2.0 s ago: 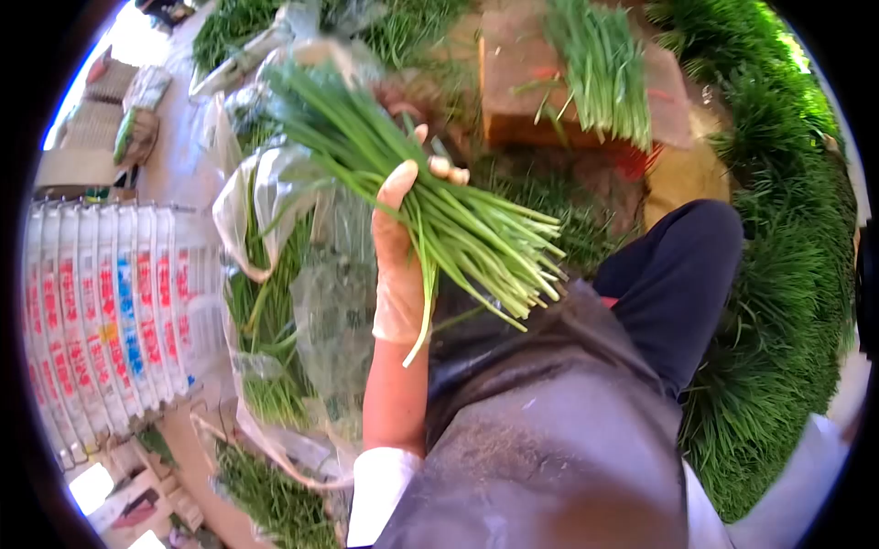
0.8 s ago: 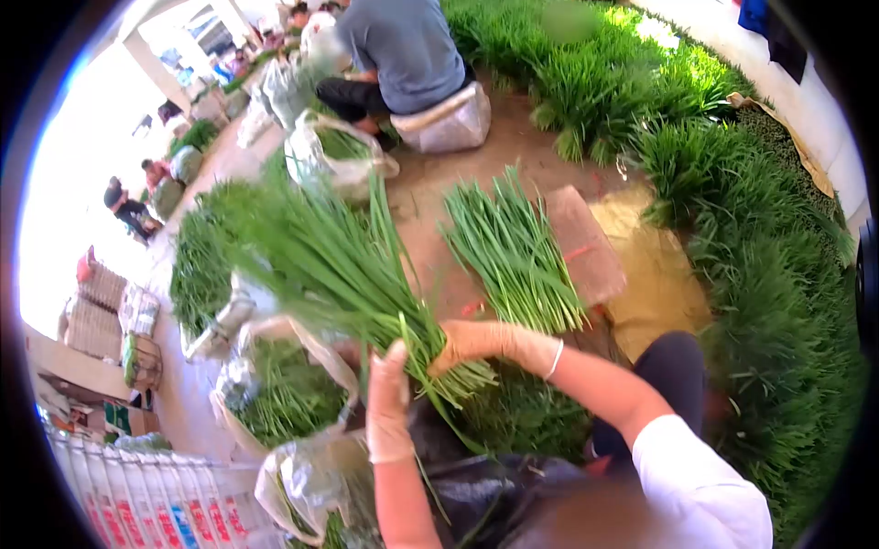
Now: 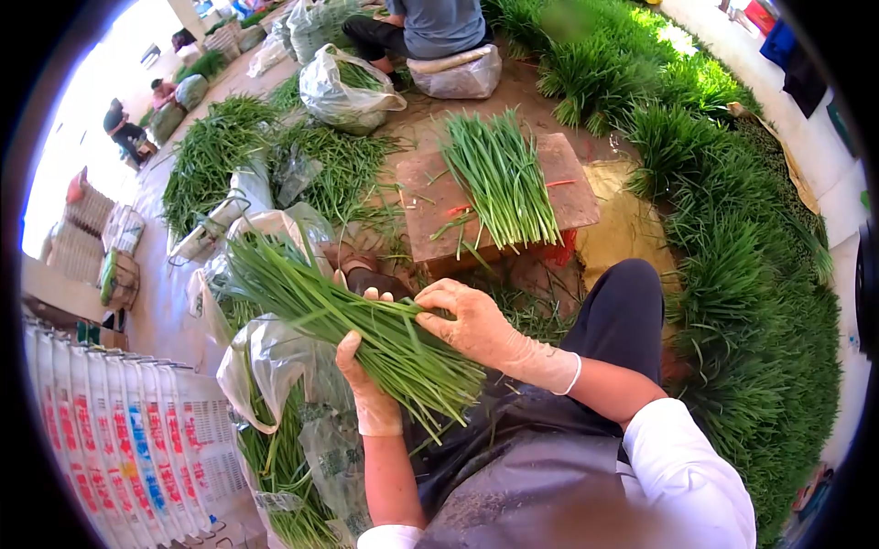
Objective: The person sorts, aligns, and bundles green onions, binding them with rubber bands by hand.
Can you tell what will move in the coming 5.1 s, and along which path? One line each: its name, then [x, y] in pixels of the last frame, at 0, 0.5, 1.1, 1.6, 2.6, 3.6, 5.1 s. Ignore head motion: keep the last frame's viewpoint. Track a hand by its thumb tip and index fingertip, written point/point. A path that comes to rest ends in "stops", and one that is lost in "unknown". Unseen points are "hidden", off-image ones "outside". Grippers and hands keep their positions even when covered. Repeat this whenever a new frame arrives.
bunch of green onions: [360, 329] [369, 354] [315, 349] [299, 346] [249, 352] [266, 360] [354, 316]
left hand: [350, 332]/[359, 289] [335, 344]/[350, 317] [275, 335]/[269, 298] [256, 336]/[249, 304] [214, 349]/[218, 340] [253, 349]/[259, 342] [322, 315]/[331, 268]
right hand: [418, 320]/[418, 305] [445, 299]/[441, 298] [422, 390]/[397, 363] [386, 343]/[382, 303] [436, 328]/[432, 307] [424, 312]/[420, 317] [438, 385]/[425, 291]

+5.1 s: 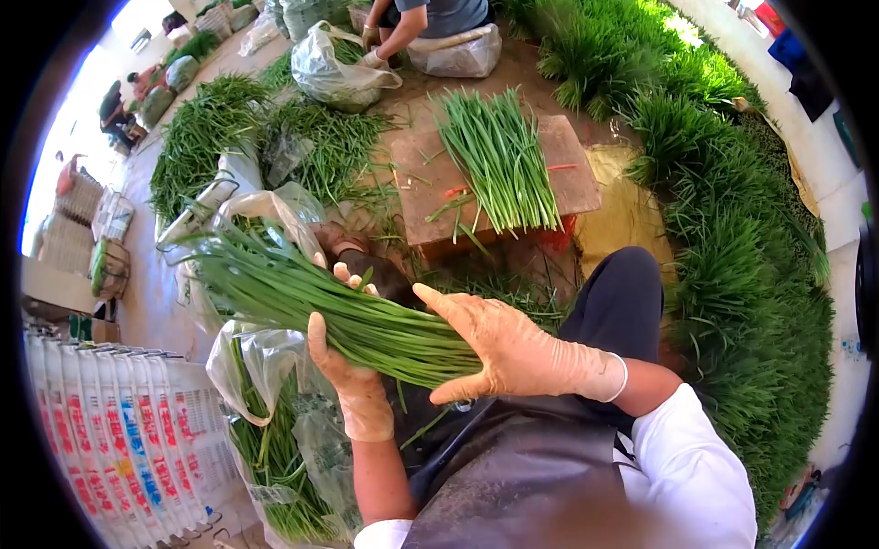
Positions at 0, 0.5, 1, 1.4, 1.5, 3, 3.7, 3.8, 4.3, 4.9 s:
bunch of green onions: [346, 316] [383, 319] [383, 326] [384, 328] [384, 325] [315, 350] [359, 331] [360, 333] [357, 301] [377, 269]
left hand: [311, 314]/[321, 262] [334, 325]/[354, 261] [330, 338]/[355, 277] [352, 324]/[363, 266] [354, 323]/[361, 265] [280, 334]/[271, 296] [300, 340]/[333, 269] [301, 339]/[335, 269] [325, 304]/[347, 260] [438, 314]/[444, 270]
right hand: [436, 389]/[424, 289] [454, 348]/[448, 317] [454, 316]/[448, 319] [449, 335]/[439, 308] [446, 345]/[435, 320] [479, 306]/[481, 281] [423, 336]/[423, 345] [428, 336]/[434, 345] [435, 375]/[441, 293] [443, 331]/[447, 270]

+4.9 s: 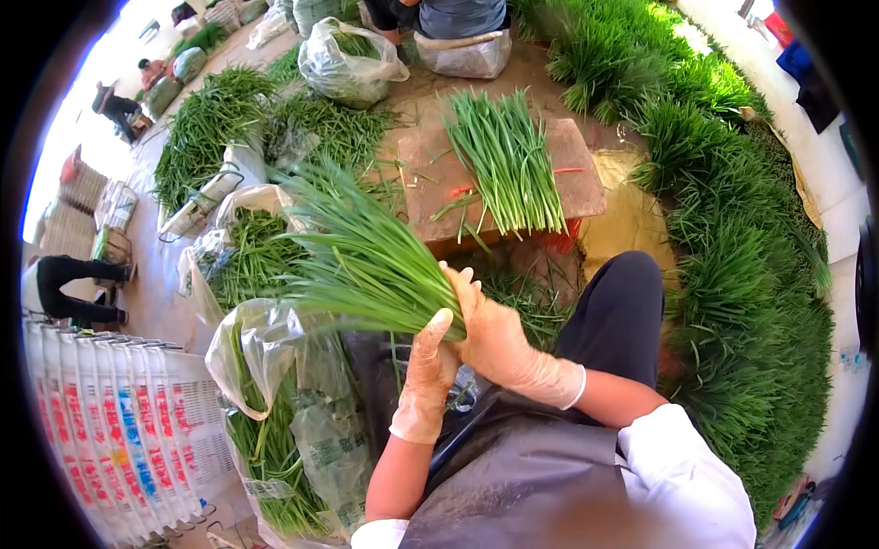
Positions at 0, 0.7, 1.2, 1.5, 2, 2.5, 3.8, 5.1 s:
bunch of green onions: [382, 268] [372, 284] [366, 315] [337, 314] [350, 288] [364, 272] [302, 381] [312, 380]
left hand: [442, 314]/[449, 271] [441, 387]/[444, 363] [396, 366]/[414, 334] [396, 366]/[397, 343] [444, 358]/[436, 338] [455, 339]/[432, 301] [396, 431]/[387, 402] [382, 416]/[388, 390]
right hand: [446, 332]/[452, 270] [396, 292]/[390, 274] [494, 318]/[498, 307] [508, 280]/[507, 271] [378, 301]/[378, 283] [403, 297]/[409, 275] [345, 399]/[349, 389] [437, 382]/[449, 369]

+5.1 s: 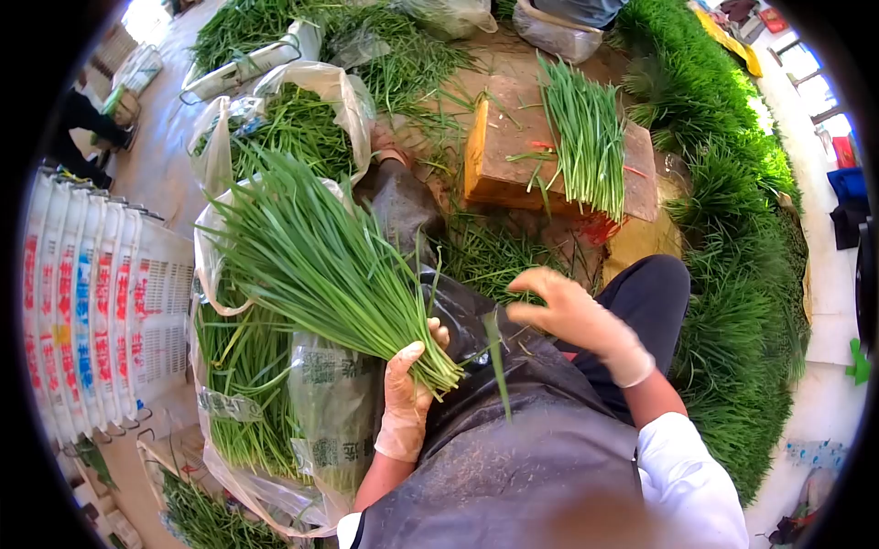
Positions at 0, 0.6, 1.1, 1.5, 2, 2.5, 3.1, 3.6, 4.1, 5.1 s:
bunch of green onions: [336, 281] [311, 315] [315, 305] [309, 299] [308, 295] [357, 262] [489, 217] [549, 247] [527, 262] [519, 242]
left hand: [416, 345]/[424, 317] [369, 370]/[380, 335] [381, 354]/[391, 312] [391, 351]/[396, 317] [386, 334]/[383, 309] [471, 357]/[459, 322] [511, 241]/[500, 183] [533, 247]/[543, 204] [492, 247]/[518, 207] [497, 236]/[525, 198]
right hand: [513, 318]/[521, 308] [395, 350]/[396, 328] [401, 336]/[403, 339] [391, 333]/[399, 321] [460, 321]/[459, 320] [431, 319]/[420, 276] [555, 304]/[533, 261] [601, 279]/[584, 264] [589, 268]/[574, 272] [534, 305]/[539, 292]

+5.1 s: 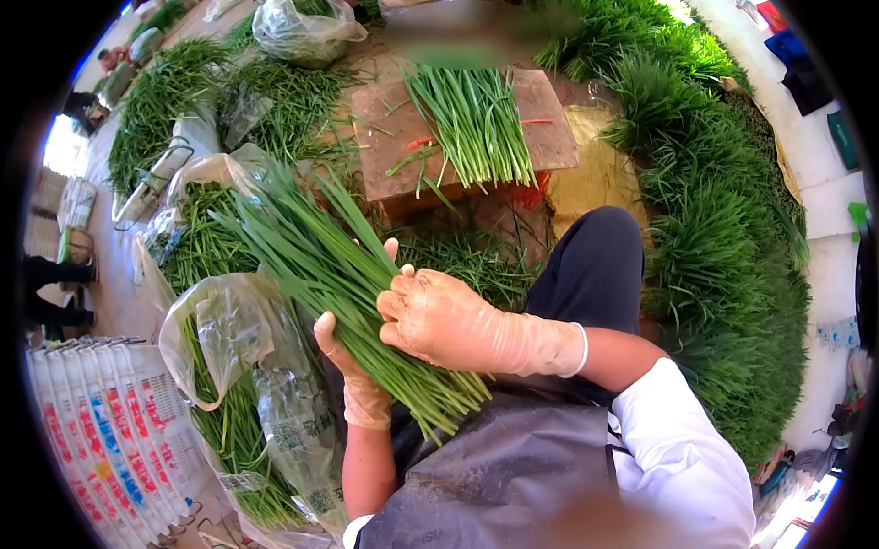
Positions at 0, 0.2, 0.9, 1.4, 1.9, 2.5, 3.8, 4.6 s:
bunch of green onions: [354, 295] [364, 302] [377, 106] [481, 103] [468, 98] hidden hidden hidden
left hand: [317, 309]/[357, 242] [315, 308]/[358, 243] [391, 84]/[392, 89] [487, 84]/[435, 75] [480, 142]/[458, 123] [285, 483]/[267, 471] [279, 499]/[250, 495] [289, 528]/[242, 518]
right hand: [401, 344]/[401, 331] [410, 294]/[419, 290] [489, 289]/[510, 284] [538, 136]/[555, 127] [500, 129]/[512, 119] [258, 426]/[256, 425] [237, 449]/[226, 448] [288, 495]/[228, 506]

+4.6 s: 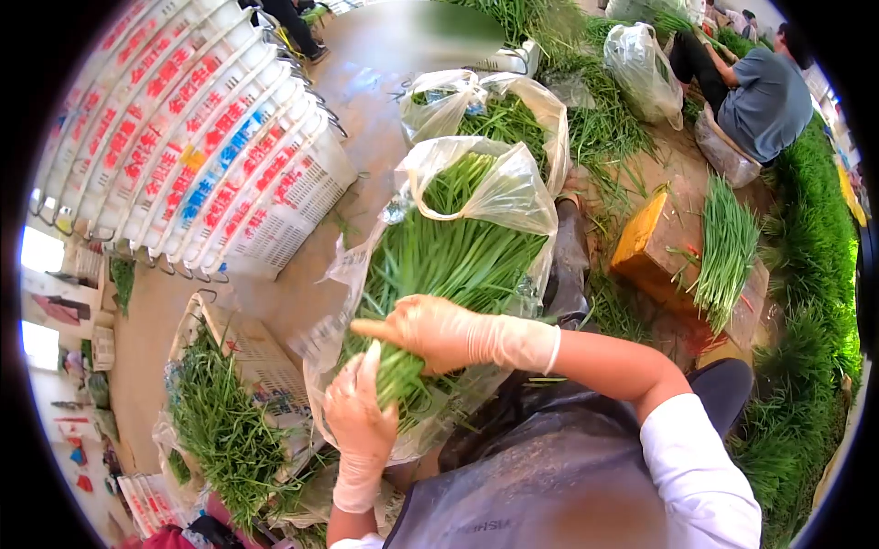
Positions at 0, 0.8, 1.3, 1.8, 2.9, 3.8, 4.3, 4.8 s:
bunch of green onions: [419, 309] [492, 230] [775, 163] [758, 314] [785, 258] [702, 212] [611, 282] [543, 338]
left hand: [386, 398]/[368, 348] [526, 262]/[482, 206] [482, 320]/[467, 282] [681, 372]/[650, 248] [734, 250]/[746, 255] [666, 331]/[663, 332] [586, 383]/[570, 359] [496, 419]/[486, 398]
right hand: [431, 373]/[359, 324] [492, 268]/[483, 197] unknown

